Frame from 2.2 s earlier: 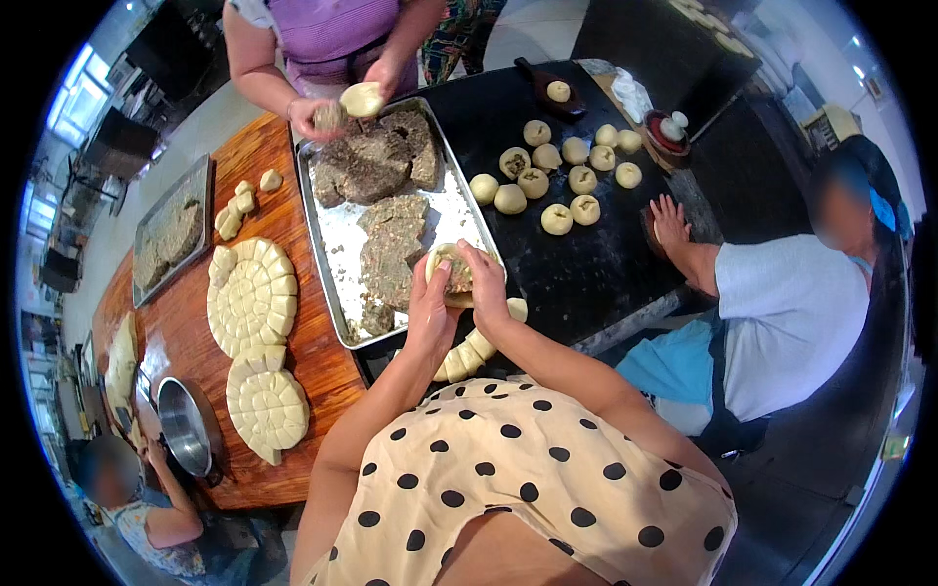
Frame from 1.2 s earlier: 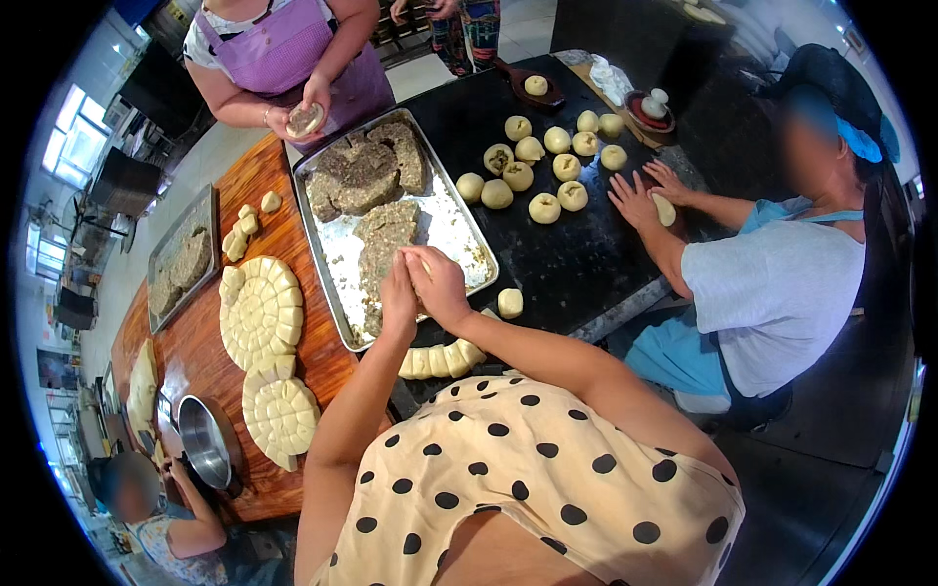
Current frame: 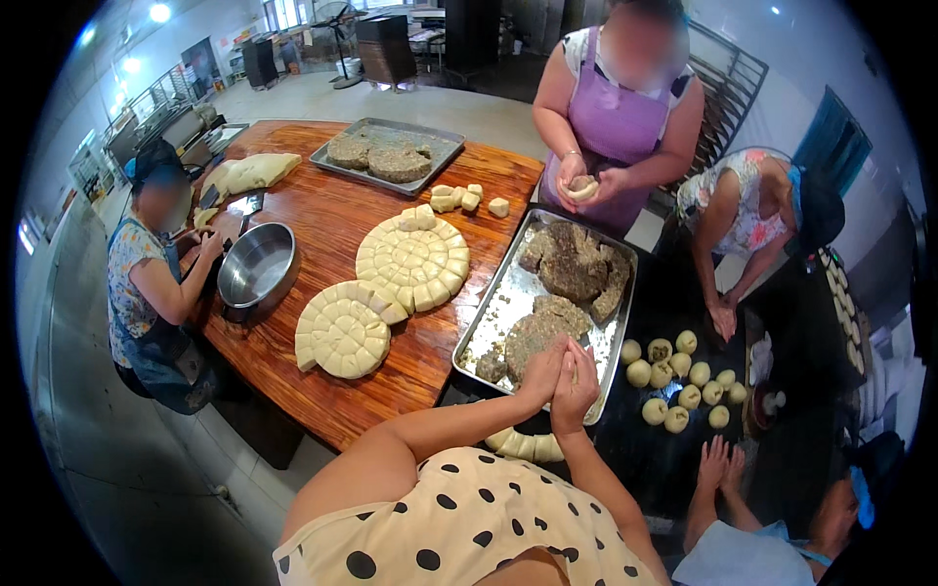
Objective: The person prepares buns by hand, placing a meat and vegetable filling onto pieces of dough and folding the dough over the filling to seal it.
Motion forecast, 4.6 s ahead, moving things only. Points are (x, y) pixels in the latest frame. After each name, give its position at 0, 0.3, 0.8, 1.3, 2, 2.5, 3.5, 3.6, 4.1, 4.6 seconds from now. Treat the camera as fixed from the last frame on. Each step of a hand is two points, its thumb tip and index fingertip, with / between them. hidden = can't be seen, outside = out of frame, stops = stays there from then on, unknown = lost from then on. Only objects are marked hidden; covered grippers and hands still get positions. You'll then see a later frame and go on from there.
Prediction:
filled dough bun: (567, 366) (581, 354) (581, 368) (568, 365) (558, 359) (574, 380) (603, 407) (598, 406) (607, 417) (609, 415)
left hand: (563, 339)/(567, 360) (580, 334)/(584, 340) (587, 331)/(594, 346) (571, 337)/(575, 354) (557, 335)/(568, 335) (569, 353)/(582, 358) (612, 396)/(619, 386) (608, 392)/(614, 388) (617, 409)/(624, 398) (617, 400)/(623, 396)
right hand: (569, 355)/(569, 342) (593, 347)/(591, 329) (605, 349)/(598, 340) (587, 345)/(578, 338) (573, 344)/(580, 328) (607, 363)/(590, 351) (574, 412)/(630, 379) (572, 417)/(633, 377) (585, 417)/(635, 388) (581, 423)/(648, 378)

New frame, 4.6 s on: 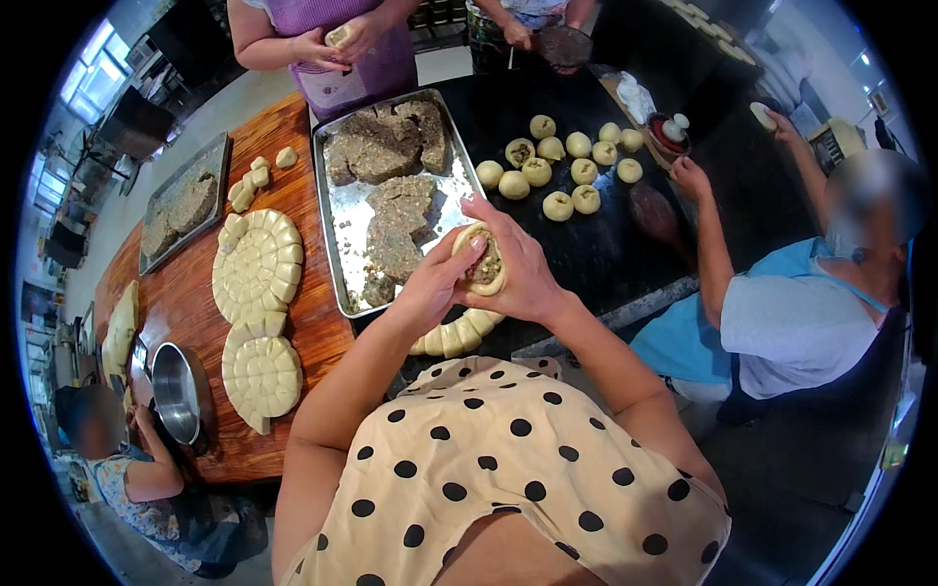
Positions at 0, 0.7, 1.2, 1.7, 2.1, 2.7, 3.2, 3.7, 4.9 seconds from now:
filled dough bun: (479, 259) (491, 253) (492, 267) (498, 271) (491, 271) (494, 254) (489, 263) (502, 265) (513, 257)
left hand: (474, 239)/(486, 227) (493, 237)/(500, 222) (485, 248)/(495, 240) (496, 249)/(499, 235) (493, 261)/(495, 235) (491, 238)/(493, 210) (471, 225)/(469, 210) (507, 257)/(506, 223) (499, 227)/(517, 215)
right hand: (459, 288)/(480, 196) (474, 279)/(501, 196) (469, 299)/(492, 211) (472, 291)/(490, 223) (466, 281)/(480, 238) (489, 235)/(489, 208) (467, 288)/(478, 215) (481, 283)/(508, 222) (516, 243)/(515, 195)

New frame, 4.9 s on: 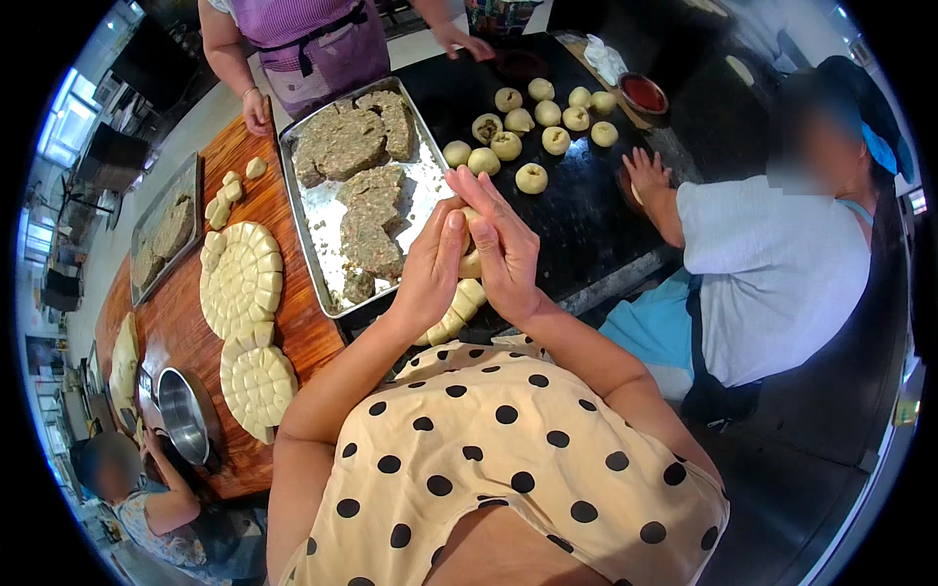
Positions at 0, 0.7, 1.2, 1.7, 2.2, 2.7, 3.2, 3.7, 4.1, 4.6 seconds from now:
filled dough bun: (471, 242) (459, 250) (437, 243) (440, 260) (449, 267) (440, 249) (458, 266) (477, 287) (546, 177) (497, 194)
left hand: (452, 212)/(475, 195) (409, 198)/(460, 183) (409, 195)/(458, 195) (382, 178)/(449, 170) (430, 218)/(462, 215) (418, 217)/(448, 209) (438, 219)/(468, 220) (457, 248)/(481, 250) (464, 271)/(472, 276) (479, 304)/(473, 279)
right hand: (467, 228)/(462, 176) (417, 252)/(426, 235) (407, 276)/(426, 179) (430, 247)/(413, 212) (413, 276)/(409, 224) (431, 232)/(433, 194) (448, 244)/(437, 229) (476, 252)/(471, 250) (563, 143)/(546, 145) (503, 200)/(502, 187)

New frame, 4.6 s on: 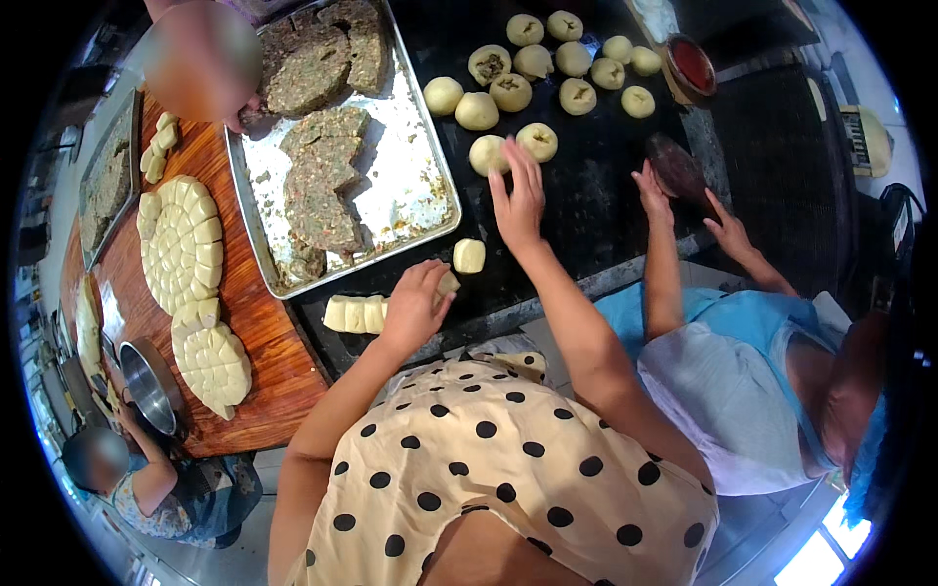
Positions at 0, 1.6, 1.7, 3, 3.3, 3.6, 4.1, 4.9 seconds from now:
piece of pale dough: (469, 255) (519, 261) (519, 261) (527, 258) (498, 269) (377, 300) (319, 320) (333, 263)
left hand: (449, 295)/(445, 265) (455, 305)/(457, 295) (452, 308)/(454, 299) (452, 321)/(453, 313) (436, 300)/(439, 285) (346, 274)/(383, 268) (305, 310)/(324, 299) (316, 249)/(336, 239)
right hand: (497, 175)/(499, 156) (530, 214)/(559, 199) (529, 212)/(560, 196) (540, 252)/(555, 241) (504, 280)/(515, 272) (412, 273)/(415, 240) (361, 251)/(371, 213) (374, 257)/(367, 209)

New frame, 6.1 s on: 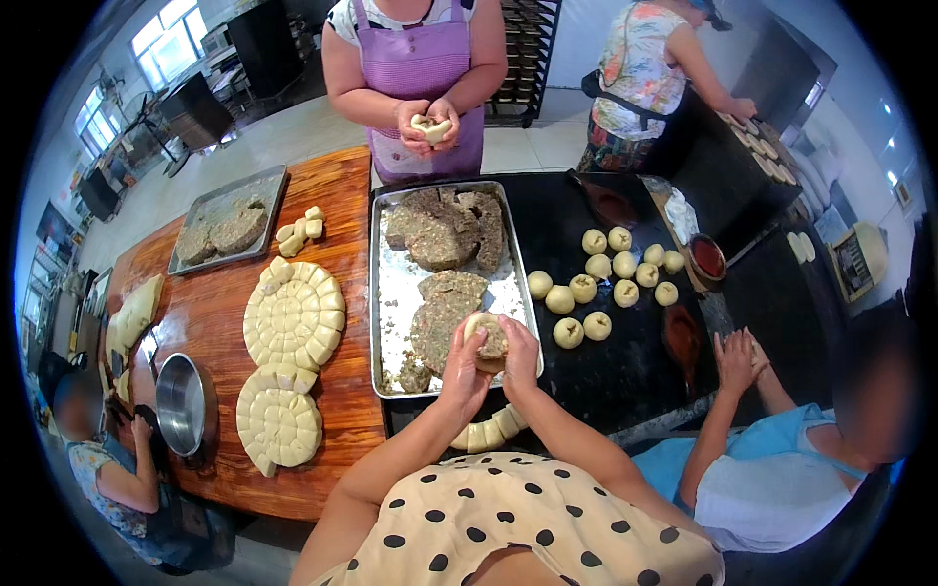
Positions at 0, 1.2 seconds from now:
piece of pale dough: (482, 341) (458, 356)
left hand: (482, 332)/(478, 317) (439, 324)/(454, 331)
right hand: (507, 318)/(494, 315) (454, 341)/(453, 334)

